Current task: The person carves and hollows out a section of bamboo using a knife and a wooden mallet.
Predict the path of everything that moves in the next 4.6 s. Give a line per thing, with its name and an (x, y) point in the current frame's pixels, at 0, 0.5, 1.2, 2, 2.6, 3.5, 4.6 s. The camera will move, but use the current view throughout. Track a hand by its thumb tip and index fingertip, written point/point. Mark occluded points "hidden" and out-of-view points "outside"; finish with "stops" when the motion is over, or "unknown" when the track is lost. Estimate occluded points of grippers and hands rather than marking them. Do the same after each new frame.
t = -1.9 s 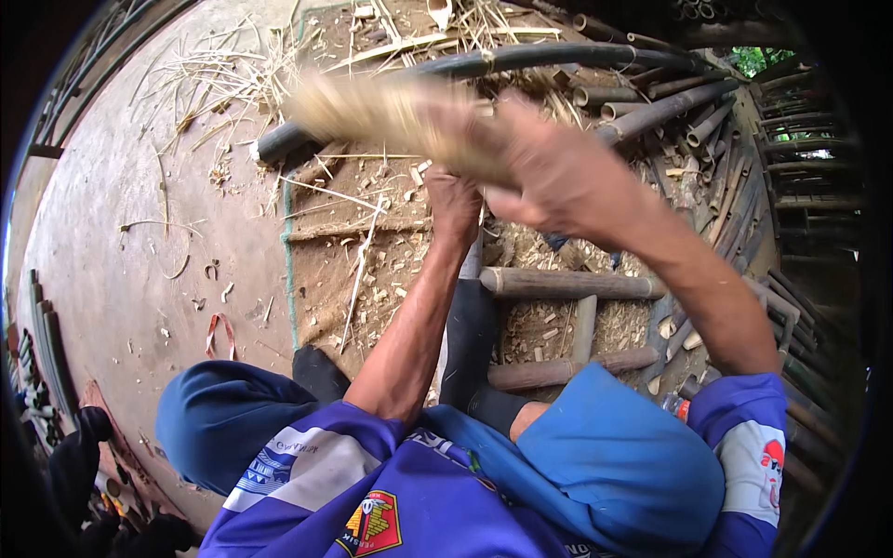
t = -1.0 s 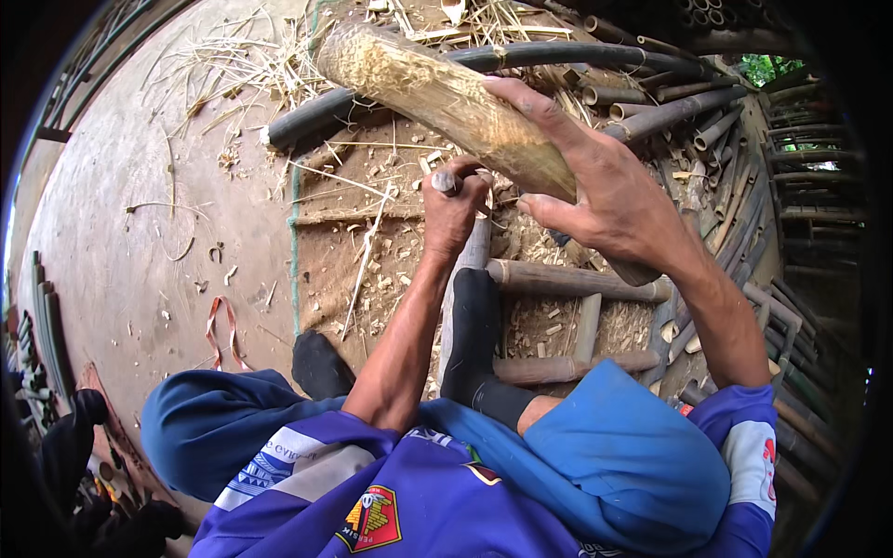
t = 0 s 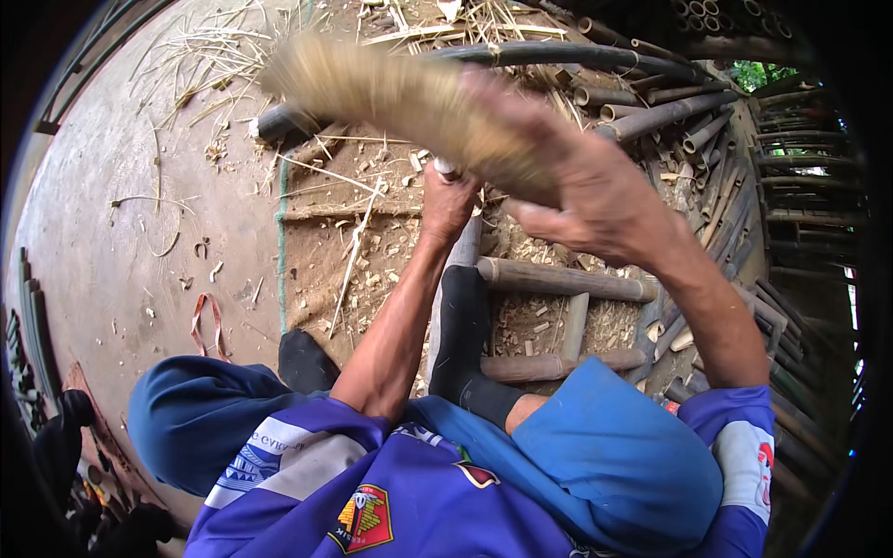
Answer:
frayed wooden mallet club: (440, 119) (509, 145) (555, 124) (455, 133) (557, 84) (621, 304) (649, 207)
chisel with round handle: (446, 169) (433, 164) (415, 157) (486, 189) (533, 215) (511, 239) (509, 231)
left hand: (482, 165)/(486, 155) (532, 165)/(532, 161) (423, 126)/(430, 120) (497, 138)/(502, 149) (567, 220)/(552, 221) (552, 267)/(540, 251) (532, 241)/(523, 227)
right hand: (518, 202)/(471, 93) (558, 206)/(533, 112) (587, 214)/(593, 97) (544, 190)/(479, 113) (589, 172)/(586, 59) (599, 339)/(637, 319) (587, 280)/(656, 235)

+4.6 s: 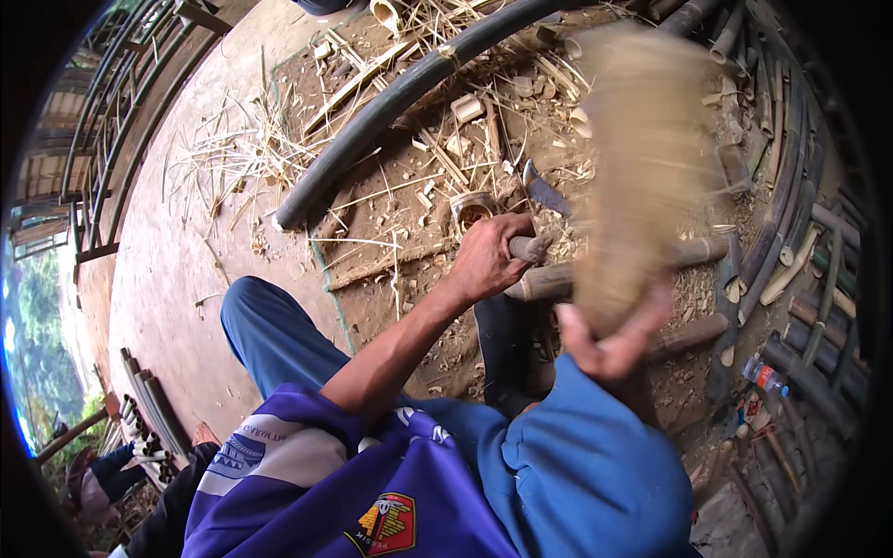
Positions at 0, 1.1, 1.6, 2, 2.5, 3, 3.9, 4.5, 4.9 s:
frayed wooden mallet club: (635, 195) (666, 177) (588, 159) (607, 195) (580, 172) (562, 182) (645, 208) (520, 231) (607, 199)
chisel with round handle: (513, 247) (511, 188) (504, 185) (495, 173) (501, 177) (512, 224) (519, 237) (502, 197) (488, 168)
left hand: (539, 250)/(529, 236) (547, 207)/(538, 205) (530, 208)/(536, 203) (552, 183)/(532, 190) (544, 173)/(525, 184) (542, 238)/(533, 231) (531, 244)/(528, 233) (526, 255)/(530, 230) (536, 160)/(521, 170)
right hand: (576, 305)/(649, 233) (630, 242)/(702, 171) (566, 222)/(616, 126) (598, 247)/(635, 169) (573, 204)/(607, 131) (571, 241)/(599, 151) (602, 299)/(678, 227) (547, 316)/(577, 234) (590, 262)/(641, 183)

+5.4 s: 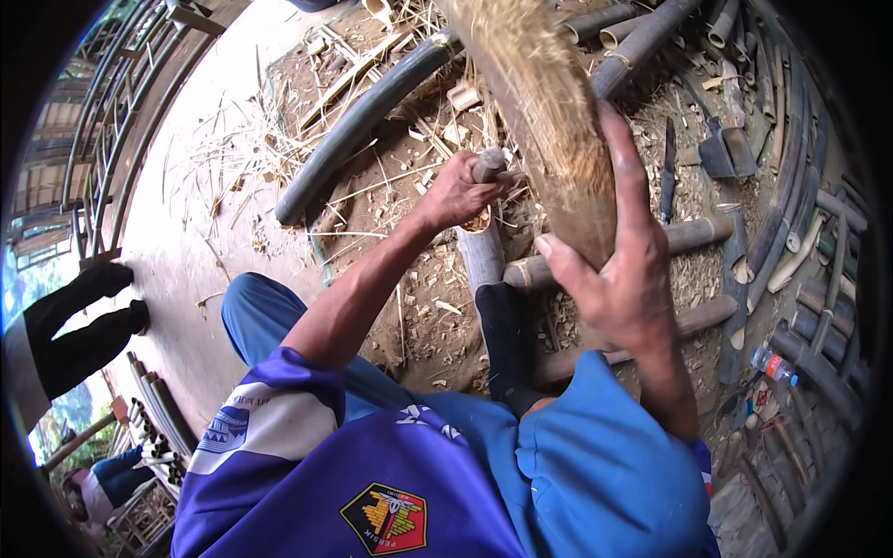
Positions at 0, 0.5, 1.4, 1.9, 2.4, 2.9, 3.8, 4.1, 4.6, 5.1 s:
frayed wooden mallet club: (562, 139) (598, 184) (470, 166) (538, 178) (329, 159) (322, 199) (393, 188) (371, 142) (369, 158) (333, 168)
chisel with round handle: (483, 172) (513, 243) (448, 180) (399, 203) (403, 202) (407, 224) (427, 219) (434, 217) (421, 216) (416, 222)
left hand: (503, 184)/(501, 176) (545, 228)/(531, 233) (482, 164)/(489, 163) (384, 168)/(396, 167) (397, 172)/(404, 170) (394, 198)/(396, 171) (465, 165)/(472, 160) (448, 182)/(457, 184) (435, 186)/(452, 189) (421, 190)/(441, 196)
right hand: (547, 234)/(585, 117) (593, 280)/(642, 179) (524, 243)/(509, 137) (567, 261)/(574, 124) (451, 205)/(324, 123) (454, 207)/(319, 192) (483, 222)/(374, 164) (484, 209)/(371, 106) (489, 205)/(375, 122) (428, 210)/(312, 130)

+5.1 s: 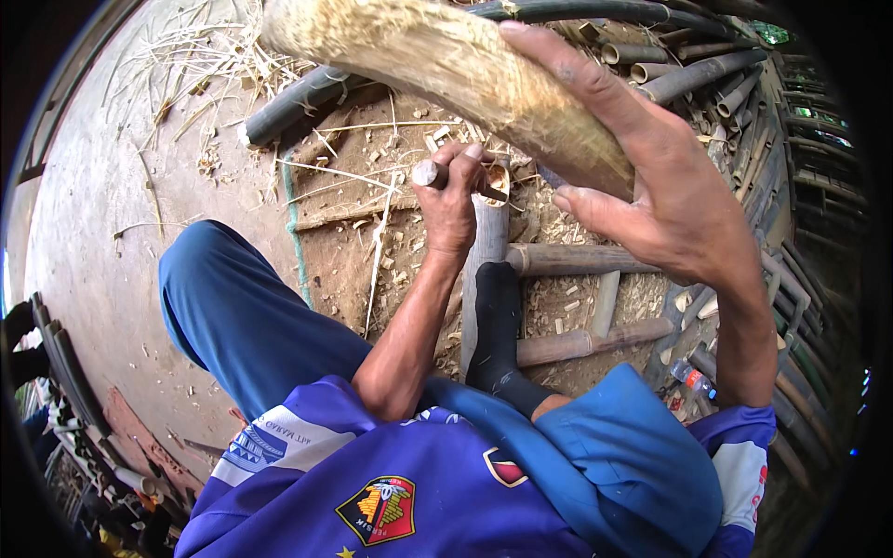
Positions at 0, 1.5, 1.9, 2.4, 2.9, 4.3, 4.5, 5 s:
frayed wooden mallet club: (495, 86) (611, 85) (582, 94) (572, 123) (640, 137) (689, 199) (648, 261) (650, 297)
chisel with round handle: (449, 180) (463, 178) (460, 177) (503, 182) (540, 189) (447, 102) (398, 170) (412, 145)
left hand: (471, 148)/(485, 161) (491, 147)/(500, 154) (492, 152)/(500, 155) (511, 143)/(508, 130) (583, 198)/(583, 172) (491, 96)/(480, 111) (428, 144)/(399, 139) (495, 218)/(472, 182)
right hand: (579, 186)/(516, 32) (630, 215)/(631, 72) (602, 201)/(580, 52) (593, 199)/(503, 87) (610, 255)/(633, 143) (621, 241)/(673, 195) (606, 276)/(639, 267) (619, 303)/(653, 303)

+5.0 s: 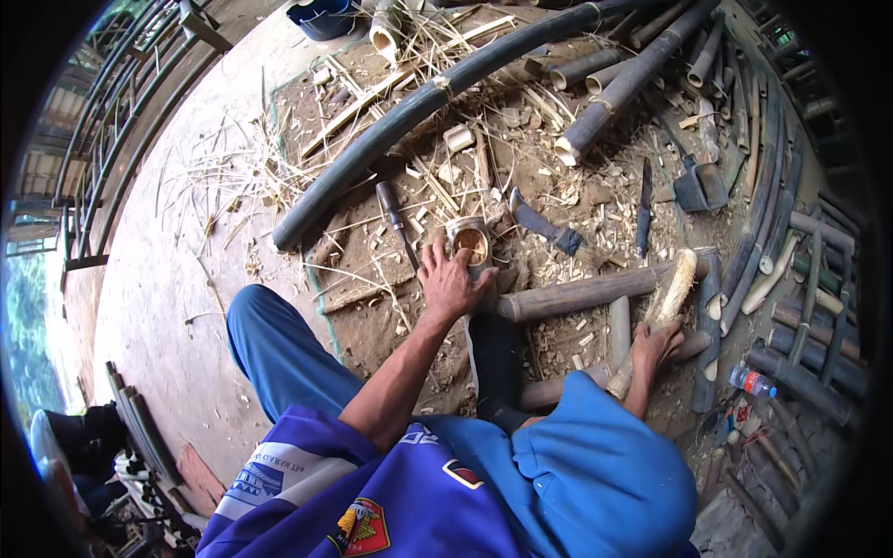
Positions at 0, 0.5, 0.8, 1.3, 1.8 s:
frayed wooden mallet club: (661, 310) (639, 287) (633, 286) (660, 284) (660, 284)
straight gray-brown bamboo pole: (636, 77) (636, 77) (636, 77) (673, 65) (676, 92)
left hand: (489, 274)/(464, 247) (482, 268)/(468, 257) (378, 174)/(368, 167) (532, 306)/(530, 291) (508, 282)/(494, 268)
right hand: (643, 324)/(681, 315) (604, 293)/(632, 266) (615, 280)/(628, 262) (571, 128)/(609, 142) (620, 167)/(604, 185)

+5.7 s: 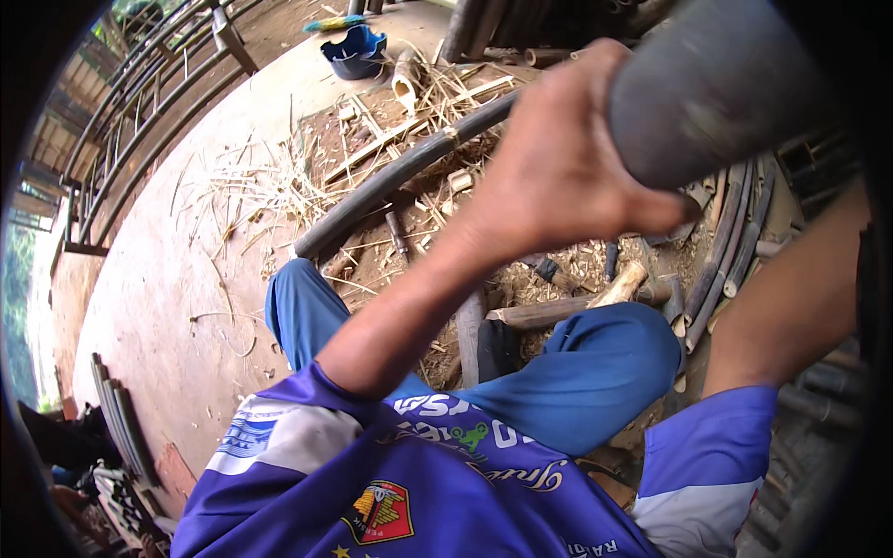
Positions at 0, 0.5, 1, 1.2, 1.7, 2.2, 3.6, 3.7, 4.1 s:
straight gray-brown bamboo pole: (726, 91) (624, 268) (724, 152) (473, 56) outside (607, 124) (611, 115) stops
curved broad-bladed knife: (547, 268) (547, 268) (547, 268) (547, 268) (547, 268) (547, 268) (547, 268) (547, 268) (500, 319)
left hand: (675, 207)/(636, 94) (663, 179)/(641, 109) (659, 198)/(619, 96) (583, 197)/(542, 78) (446, 262)/(443, 234) (490, 322)/(453, 241) (427, 215)/(418, 207) (426, 262)/(422, 256) (482, 359)/(463, 337)

